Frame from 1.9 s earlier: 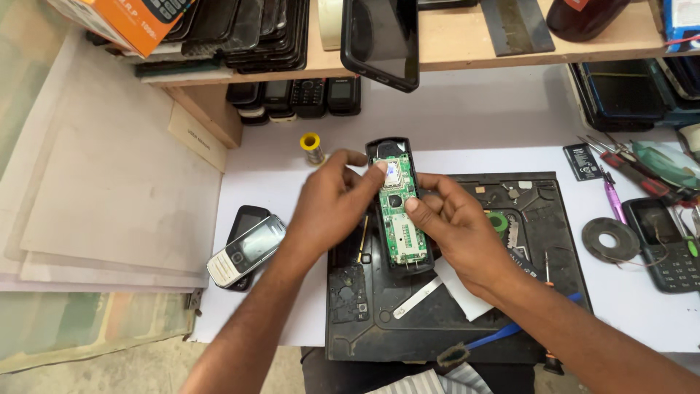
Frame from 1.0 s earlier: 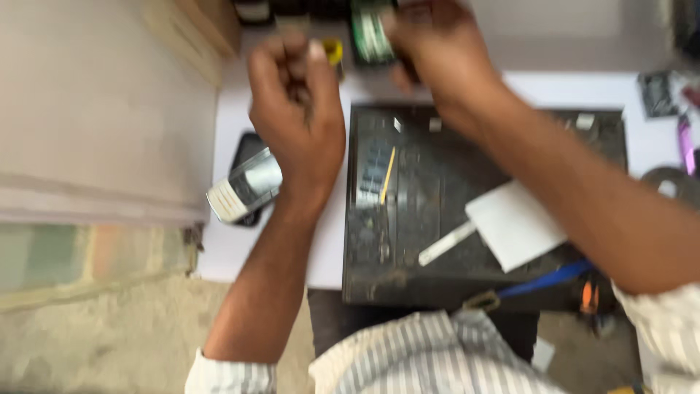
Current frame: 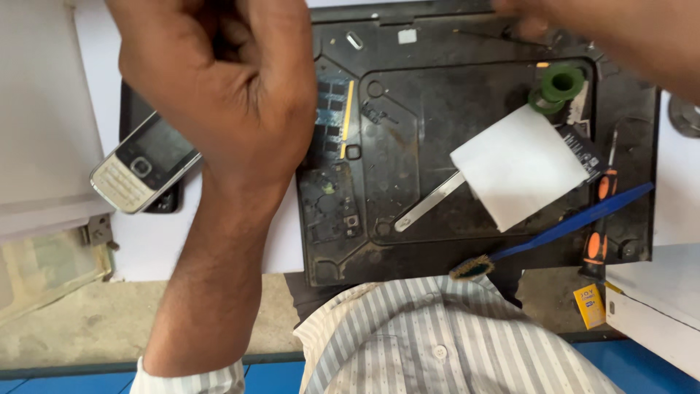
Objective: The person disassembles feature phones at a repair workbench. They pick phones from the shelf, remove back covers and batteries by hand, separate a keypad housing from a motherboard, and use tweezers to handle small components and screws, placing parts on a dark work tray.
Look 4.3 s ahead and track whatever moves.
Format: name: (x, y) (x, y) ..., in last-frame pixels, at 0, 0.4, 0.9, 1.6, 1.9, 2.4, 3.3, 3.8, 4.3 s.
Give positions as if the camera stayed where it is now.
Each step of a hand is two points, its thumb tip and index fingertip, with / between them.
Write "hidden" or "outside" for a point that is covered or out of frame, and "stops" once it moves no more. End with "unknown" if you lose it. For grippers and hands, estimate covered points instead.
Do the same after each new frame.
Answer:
folded white paper: (518, 166) (518, 166) (638, 96) (549, 122) outside (43, 15) stops
silver Nokia phone: (145, 164) (145, 164) (145, 164) (145, 164) (145, 164) (145, 164) (295, 91) (154, 33) (128, 31)
black keypad phone: (137, 115) (137, 115) (137, 115) (137, 115) (137, 115) (137, 115) (325, 70) outside hidden
left hand: outside outside (361, 6)/(344, 10) (521, 145)/(504, 138) (211, 29)/outside (194, 117)/(94, 51) (338, 107)/(315, 66) (198, 39)/(183, 18) (199, 46)/(136, 15)
right hand: (531, 13)/outside (560, 194)/(537, 138) (694, 90)/outside (557, 148)/(557, 117) (575, 140)/(569, 107) (649, 134)/(644, 116) (348, 181)/(353, 104) outside unknown

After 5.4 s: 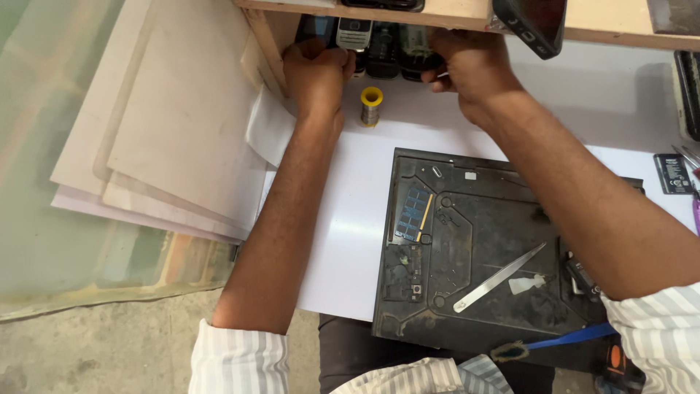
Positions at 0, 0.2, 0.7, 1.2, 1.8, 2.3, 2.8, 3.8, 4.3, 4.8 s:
opened phone with green circuit board: (417, 46) (381, 44) (313, 41) (309, 41) (302, 47) stops
green wire spool: (559, 208) (559, 208) (559, 208) (559, 208) (557, 206) (527, 194) (450, 156) (480, 219) (290, 208) (261, 212)
black phone battery: (582, 278) (582, 278) (582, 278) (582, 278) (582, 278) (582, 278) (584, 281) (552, 260) (326, 218) (298, 220)
left hand: (341, 45)/(329, 38) (323, 46)/(327, 49) (306, 72)/(315, 67) (297, 65)/(301, 85) (489, 169)/(479, 143) (530, 221)/(525, 192) (461, 169)/(444, 152) (513, 246)/(503, 233) (322, 213)/(314, 216) (289, 214)/(273, 208)
right hand: (428, 31)/(428, 28) (396, 30)/(398, 30) (358, 36)/(351, 36) (640, 156)/(634, 137) (571, 222)/(576, 192) (617, 204)/(596, 194) (591, 299)/(611, 272) (560, 280)/(568, 266) (684, 287)/outside outside

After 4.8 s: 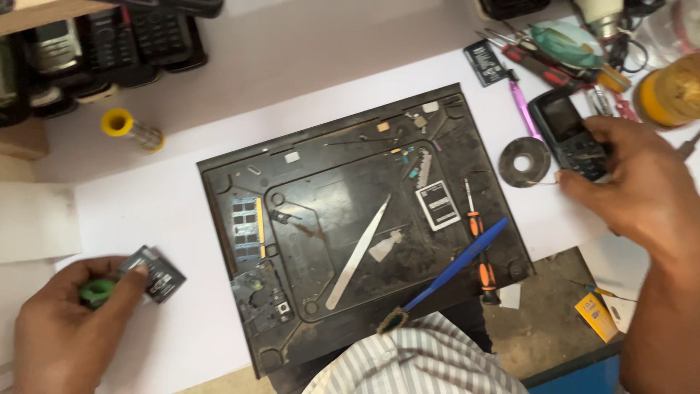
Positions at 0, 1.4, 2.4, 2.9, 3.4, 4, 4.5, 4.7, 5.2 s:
green wire spool: (97, 292) (77, 250) (73, 263) stops
dark itel keypad phone: (570, 135) (128, 245) (121, 247) stops
blue toothbrush: (447, 273) (447, 273) (524, 164) (495, 199) (428, 268) (635, 97) (612, 104) stops
silver tweezers: (358, 253) (358, 253) (368, 239) (361, 231) (416, 227) (612, 96) (624, 126) hidden hidden
orange and black screwdriver: (479, 247) (479, 247) (479, 247) (496, 218) (453, 257) (628, 119) (611, 138) stops
left hand: (137, 275)/(118, 276) (104, 222)/(97, 233) (368, 259)/(345, 252) (360, 252)/(340, 255) (430, 272)/(429, 257) (276, 264)/(275, 248) (221, 230)/(214, 222) (233, 238)/(226, 230) (228, 248)/(222, 243)
right hand: (560, 177)/(595, 125) (530, 173)/(522, 155) (538, 214)/(546, 208) (504, 240)/(524, 253) (433, 293)/(435, 266) (625, 136)/(656, 131) (462, 238)/(452, 182) (446, 232)/(441, 184) (451, 232)/(455, 183)

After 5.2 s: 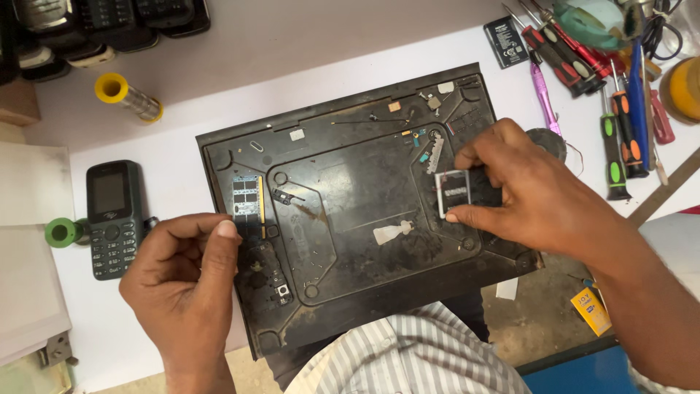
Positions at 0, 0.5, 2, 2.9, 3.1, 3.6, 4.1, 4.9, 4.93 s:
Samsung battery: (454, 194) (581, 150) (577, 167) (577, 167) (577, 167) (577, 167) (577, 167) hidden hidden
translucent plastic scrap: (392, 231) (392, 231) (387, 192) (409, 234) (406, 242) (409, 245) (414, 243) (358, 214) (353, 216)
left hand: (226, 226)/(220, 221) (221, 231)/(213, 227) (371, 214)/(343, 210) (382, 244)/(347, 254) (383, 253)/(352, 261) (398, 255)/(384, 237) (399, 258)/(383, 244) (326, 243)/(316, 233) (322, 243)/(312, 233)
right hand: (457, 220)/(464, 169) (595, 137)/(604, 122) (540, 255)/(533, 233) (446, 237)/(437, 202) (431, 250)/(425, 223) (423, 253)/(418, 235) (429, 252)/(422, 230) (387, 210)/(381, 184) (382, 211)/(375, 187)

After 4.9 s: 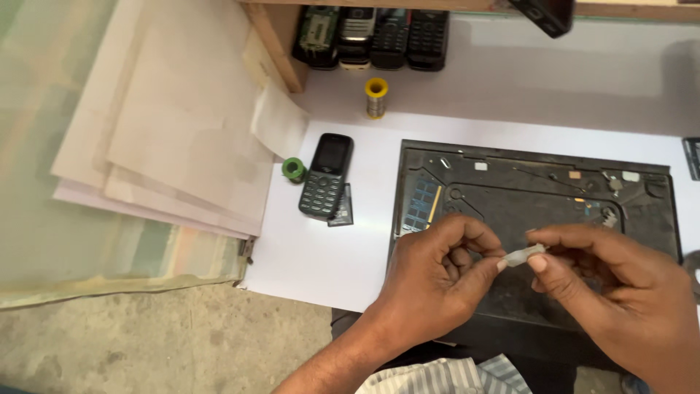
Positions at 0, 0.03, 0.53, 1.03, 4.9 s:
translucent plastic scrap: (521, 256) (516, 255) (448, 216) (442, 217) hidden
left hand: (496, 266)/(488, 254) (492, 264)/(484, 252) (443, 245)/(430, 217) (440, 234)/(431, 212) unknown
right hand: (541, 266)/(537, 242) (537, 265)/(532, 242) (466, 222)/(472, 212) (456, 221)/(462, 211) unknown

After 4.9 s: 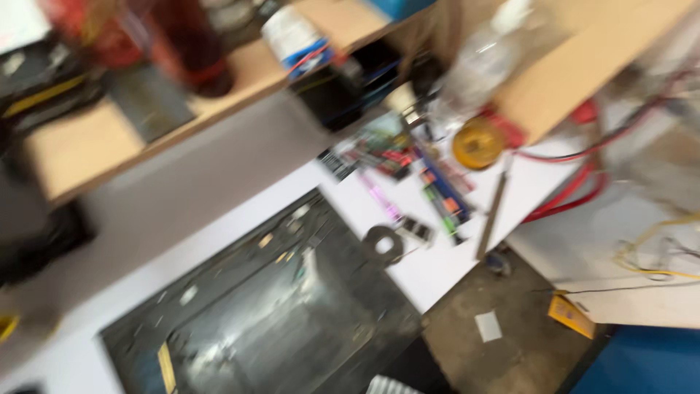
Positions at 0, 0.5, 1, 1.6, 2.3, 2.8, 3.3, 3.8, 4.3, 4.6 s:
notched grey metal strip: hidden (311, 264) (311, 259) (328, 317) (329, 351) stops
small round metal component: (293, 223) (293, 223) (293, 223) (293, 223) (295, 218) (329, 300) (309, 333) stops

